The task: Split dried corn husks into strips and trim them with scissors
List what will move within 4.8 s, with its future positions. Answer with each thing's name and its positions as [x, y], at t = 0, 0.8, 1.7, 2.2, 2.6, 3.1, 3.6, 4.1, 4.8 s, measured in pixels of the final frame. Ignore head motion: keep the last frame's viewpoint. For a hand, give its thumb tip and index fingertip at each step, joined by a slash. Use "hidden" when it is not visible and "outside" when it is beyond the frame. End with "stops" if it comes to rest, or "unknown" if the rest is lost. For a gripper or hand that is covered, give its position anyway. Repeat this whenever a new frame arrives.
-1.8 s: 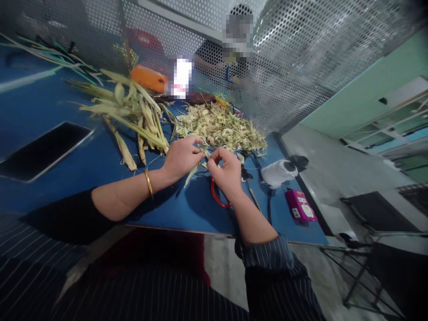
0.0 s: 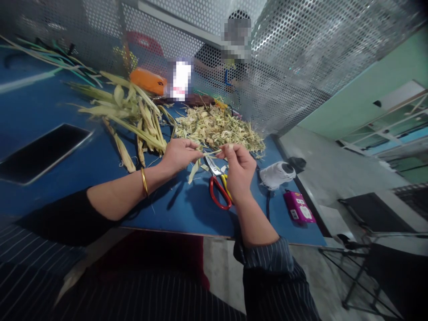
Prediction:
pale green corn husk strips: [204, 155] [205, 153] [205, 156] [205, 157] [205, 158] [205, 157] [204, 156] [214, 171] [213, 184]
left hand: [204, 155]/[200, 153] [205, 155]/[203, 152] [208, 157]/[204, 150] [204, 158]/[204, 148] [203, 158]/[205, 148] [204, 158]/[209, 154] [205, 157]/[207, 149] [210, 171]/[217, 171] [210, 186]/[217, 186]
right hand: [229, 146]/[221, 152] [217, 152]/[209, 150] [214, 152]/[213, 155] [212, 154]/[211, 158] [211, 153]/[210, 158] [212, 155]/[212, 149] [212, 153]/[211, 158] [212, 154]/[213, 166] [216, 151]/[218, 156]

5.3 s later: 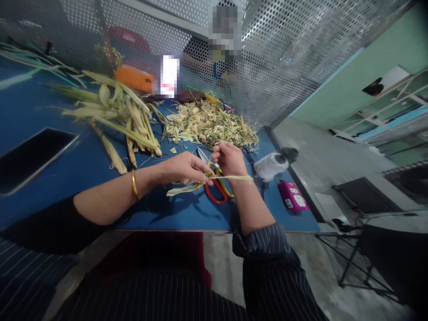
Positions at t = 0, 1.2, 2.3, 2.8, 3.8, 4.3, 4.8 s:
pale green corn husk strips: [210, 177] [197, 150] [194, 146] [196, 148] [204, 160] [196, 152] [201, 152]
left hand: [210, 181]/[214, 182] [199, 145]/[198, 145] [196, 143]/[196, 142] [199, 148]/[198, 146] [206, 159]/[205, 162] [198, 148]/[198, 149] [201, 153]/[203, 150]
right hand: [217, 138]/[220, 146] [184, 159]/[189, 167] [213, 143]/[206, 153] [203, 155]/[205, 165] [210, 143]/[210, 154] [200, 154]/[206, 164] [207, 146]/[207, 150]

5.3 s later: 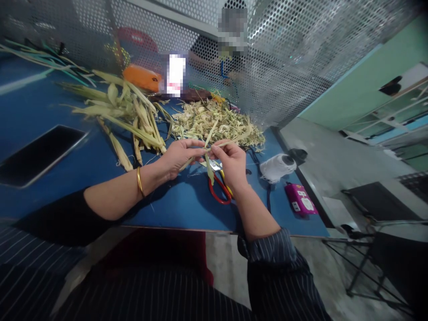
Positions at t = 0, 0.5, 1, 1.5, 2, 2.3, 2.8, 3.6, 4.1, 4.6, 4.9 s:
pale green corn husk strips: [207, 152] [210, 166] [213, 169] [206, 156] [203, 149] [199, 141] [202, 148] [208, 160] [207, 160] [209, 164] [203, 147]
left hand: [208, 151]/[205, 147] [213, 166]/[212, 166] [218, 169]/[215, 175] [213, 151]/[211, 158] [208, 145]/[207, 151] [202, 140]/[200, 139] [208, 147]/[202, 144] [215, 158]/[208, 161] [211, 156]/[209, 161] [215, 162]/[210, 165] [207, 143]/[207, 147]
right hand: [213, 147]/[214, 148] [210, 152]/[210, 153] [208, 150]/[207, 154] [216, 145]/[212, 148] [226, 138]/[222, 140] [207, 151]/[208, 151] [197, 157]/[199, 165] [216, 143]/[217, 154] [223, 141]/[220, 148] [213, 148]/[216, 154] [227, 140]/[223, 154]

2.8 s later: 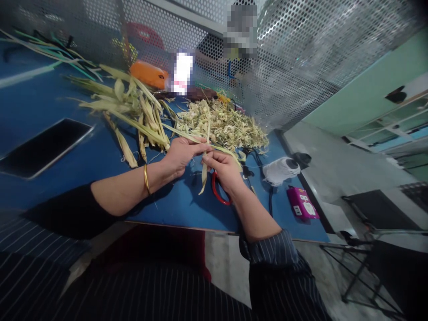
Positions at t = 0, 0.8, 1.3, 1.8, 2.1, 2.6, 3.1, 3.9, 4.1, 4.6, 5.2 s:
pale green corn husk strips: [208, 148] [213, 160] [212, 160] [214, 164] [209, 147] [205, 146] [207, 150] [213, 158] [209, 152] [206, 145] [218, 140]
left hand: [214, 147]/[208, 144] [221, 158]/[213, 160] [217, 156]/[214, 161] [220, 162]/[215, 165] [213, 142]/[212, 147] [210, 143]/[207, 145] [213, 145]/[208, 150] [217, 160]/[214, 163] [214, 150]/[212, 152] [211, 145]/[205, 140] [205, 146]/[215, 135]
right hand: [202, 156]/[204, 164] [222, 143]/[222, 154] [229, 141]/[225, 149] [219, 148]/[221, 154] [234, 141]/[228, 155] [218, 149]/[216, 161] [215, 152]/[215, 160] [220, 146]/[219, 153] [232, 141]/[226, 145] [203, 158]/[204, 165] [225, 145]/[220, 151]

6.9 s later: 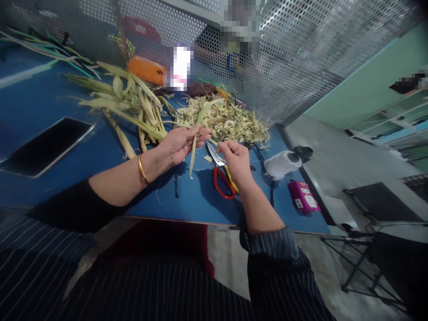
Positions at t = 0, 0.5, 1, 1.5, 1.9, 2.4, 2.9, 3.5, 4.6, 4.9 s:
pale green corn husk strips: [203, 134] [203, 135] [211, 148] [212, 155] [219, 173] [200, 143] [201, 142] [212, 146] [207, 146] [214, 153]
left hand: [200, 127]/[205, 130] [204, 132]/[204, 134] [215, 147]/[214, 151] [217, 155]/[214, 161] [222, 169]/[220, 174] [205, 136]/[209, 141] [204, 137]/[210, 139] [214, 144]/[213, 149] [208, 142]/[204, 146] [217, 154]/[214, 160]
right hand: [219, 143]/[218, 155] [214, 145]/[213, 157] [222, 141]/[217, 141] [257, 131]/[256, 129] [214, 146]/[216, 152] [205, 158]/[202, 158] [198, 162]/[191, 159] [220, 143]/[219, 148] [215, 150]/[207, 149] [225, 141]/[223, 148]

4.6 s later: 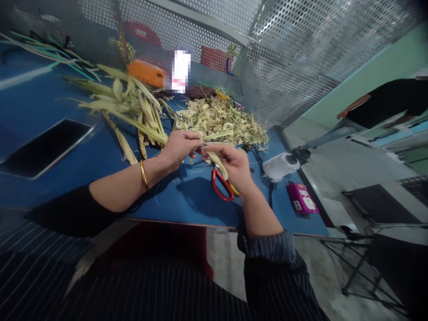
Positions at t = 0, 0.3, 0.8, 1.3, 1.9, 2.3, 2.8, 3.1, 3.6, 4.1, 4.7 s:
pale green corn husk strips: [206, 148] [213, 155] [211, 150] [208, 142] [206, 140] [210, 144] [211, 145] [210, 149] [209, 152] [209, 155] [213, 166]
left hand: [207, 144]/[204, 149] [216, 156]/[213, 162] [216, 153]/[214, 158] [211, 143]/[206, 145] [208, 142]/[206, 145] [211, 146]/[209, 150] [212, 150]/[210, 151] [208, 151]/[210, 148] [208, 156]/[209, 152] [207, 161]/[204, 166] [210, 175]/[208, 180]
right hand: [214, 153]/[206, 151] [224, 143]/[222, 151] [227, 142]/[227, 144] [217, 148]/[217, 146] [224, 141]/[223, 142] [232, 140]/[229, 143] [222, 145]/[219, 155] [214, 154]/[216, 164] [210, 155]/[214, 167] [211, 149]/[213, 154] [233, 140]/[230, 147]

